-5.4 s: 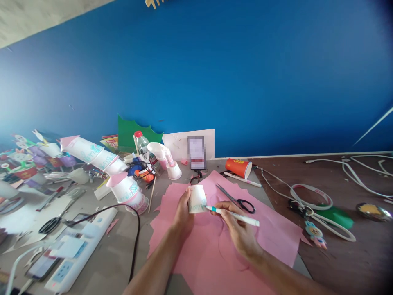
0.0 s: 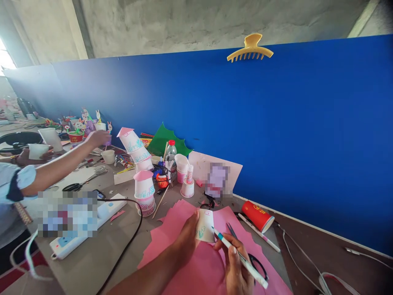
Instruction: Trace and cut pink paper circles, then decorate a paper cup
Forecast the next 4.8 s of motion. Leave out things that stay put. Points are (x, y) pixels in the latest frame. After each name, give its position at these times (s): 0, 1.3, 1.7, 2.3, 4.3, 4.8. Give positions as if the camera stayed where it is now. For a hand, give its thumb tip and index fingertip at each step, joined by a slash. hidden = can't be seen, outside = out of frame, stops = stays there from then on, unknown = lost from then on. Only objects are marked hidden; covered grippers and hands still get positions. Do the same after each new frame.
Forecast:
left hand: (197, 208)/(213, 221) (198, 210)/(205, 224) (199, 209)/(206, 219) (201, 209)/(208, 220) unknown

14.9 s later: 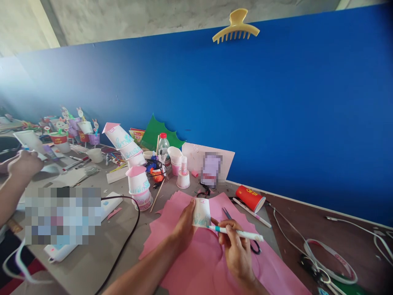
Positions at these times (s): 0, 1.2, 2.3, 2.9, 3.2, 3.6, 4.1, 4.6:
white paper cup with teal drawings: (201, 213) (201, 212) (201, 213) (201, 212) (203, 215) (206, 218) (212, 217) (213, 216)
white marker with teal band: (236, 233) (237, 230) (236, 231) (238, 227) (234, 227) (231, 223) (230, 223) (227, 222)
right hand: (227, 222)/(220, 228) (228, 219)/(221, 226) (226, 220)/(220, 227) (232, 217)/(227, 207) (226, 219)/(226, 207) (220, 219)/(221, 204) (217, 219)/(222, 203) (217, 218)/(221, 204)

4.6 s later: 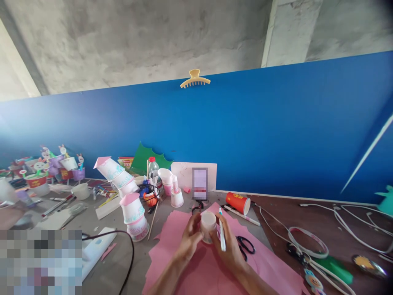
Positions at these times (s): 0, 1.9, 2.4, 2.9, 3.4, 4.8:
white paper cup with teal drawings: (209, 227) (200, 225) (206, 222) (218, 217) (217, 219) (201, 213)
white marker with teal band: (222, 230) hidden (225, 235) (235, 230) (233, 230) (221, 235)
left hand: (205, 232)/(203, 213) (197, 219)/(196, 212) (189, 216)/(197, 213) (202, 225)/(204, 220) (209, 232)/(209, 224) (193, 213)/(200, 215)

